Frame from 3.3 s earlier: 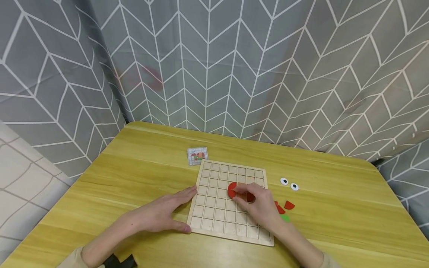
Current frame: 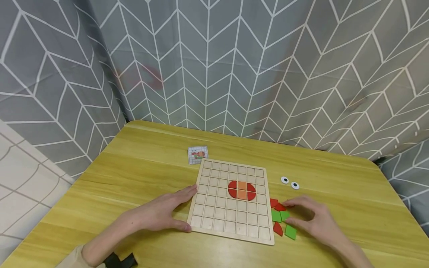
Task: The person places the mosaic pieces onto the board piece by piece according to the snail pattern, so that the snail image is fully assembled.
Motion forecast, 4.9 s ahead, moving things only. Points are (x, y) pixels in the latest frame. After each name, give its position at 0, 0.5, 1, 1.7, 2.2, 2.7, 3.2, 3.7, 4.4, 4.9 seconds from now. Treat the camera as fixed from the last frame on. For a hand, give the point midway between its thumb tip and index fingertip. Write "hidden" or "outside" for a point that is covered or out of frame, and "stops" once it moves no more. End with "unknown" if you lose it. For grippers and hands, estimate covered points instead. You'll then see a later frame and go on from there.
green square mosaic piece: (285, 215) (284, 208) (285, 206) (266, 194) (255, 199) (243, 204) stops
red quarter-circle mosaic piece: (273, 203) (272, 194) stops
right hand: (285, 216) (287, 212) (289, 210) (269, 198) (256, 203) (244, 208) (243, 209) (244, 208) (281, 199) (277, 203)

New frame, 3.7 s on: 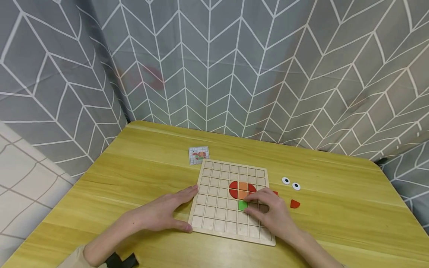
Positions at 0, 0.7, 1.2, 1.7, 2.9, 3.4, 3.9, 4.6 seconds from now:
red quarter-circle mosaic piece: (278, 200) (278, 200) (276, 201) (275, 200) (276, 196) (276, 195) (275, 194) (259, 200)
red quarter-circle mosaic piece: (276, 193) (276, 193) (273, 192) (273, 190) (272, 185) stops
right hand: (245, 208) (282, 199) (278, 203) (281, 203) (276, 198) (277, 198) (275, 197) (258, 204)

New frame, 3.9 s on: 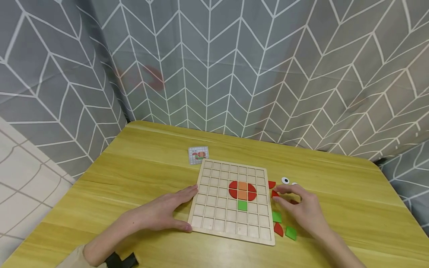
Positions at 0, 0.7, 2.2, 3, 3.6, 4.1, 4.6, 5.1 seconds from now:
red quarter-circle mosaic piece: (275, 194) (259, 200) (252, 207) stops
green square mosaic piece: (277, 217) (277, 217) (277, 217) (277, 217) (277, 217) (277, 215) (278, 209) (256, 200)
right hand: (274, 197) (258, 203) (252, 211) (274, 201) (284, 217) (280, 218) (282, 213) (259, 204)

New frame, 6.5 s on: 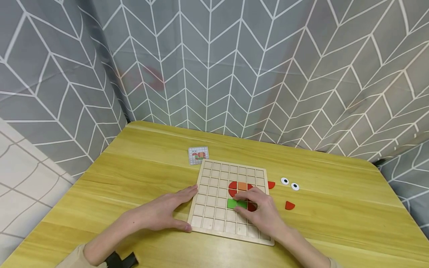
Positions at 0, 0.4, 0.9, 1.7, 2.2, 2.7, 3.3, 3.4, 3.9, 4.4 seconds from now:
red quarter-circle mosaic piece: (290, 205) (290, 205) (290, 205) (288, 206) (288, 205) (288, 205) (261, 198) (254, 197) (232, 199) (221, 202)
right hand: (233, 207) (234, 206) (277, 203) (290, 209) (291, 209) (292, 209) (264, 202) (258, 201) (234, 204) (222, 205)

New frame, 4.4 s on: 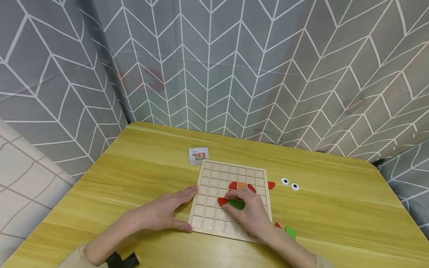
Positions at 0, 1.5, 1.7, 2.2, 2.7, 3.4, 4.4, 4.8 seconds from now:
green square mosaic piece: (291, 232) (291, 232) (290, 232) (290, 222) (289, 217) (291, 205) (226, 193) (223, 192)
right hand: (222, 205) (270, 215) (283, 223) (289, 224) (289, 221) (291, 208) (224, 195) (220, 194)

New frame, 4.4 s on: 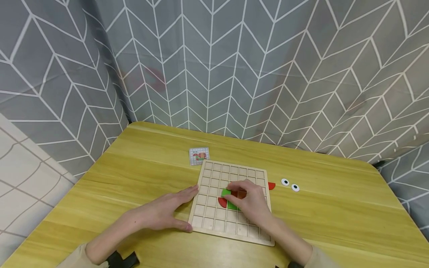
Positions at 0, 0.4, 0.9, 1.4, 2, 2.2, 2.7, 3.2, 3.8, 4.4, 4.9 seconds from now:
red quarter-circle mosaic piece: (278, 230) (278, 230) (278, 230) (278, 230) (278, 224) (277, 219) (276, 216) (276, 215) (253, 193) (228, 184) (224, 183)
right hand: (224, 195) (221, 194) (223, 192) (268, 199) (279, 225) (279, 222) (278, 221) (277, 219) (254, 196) (225, 186) (220, 185)

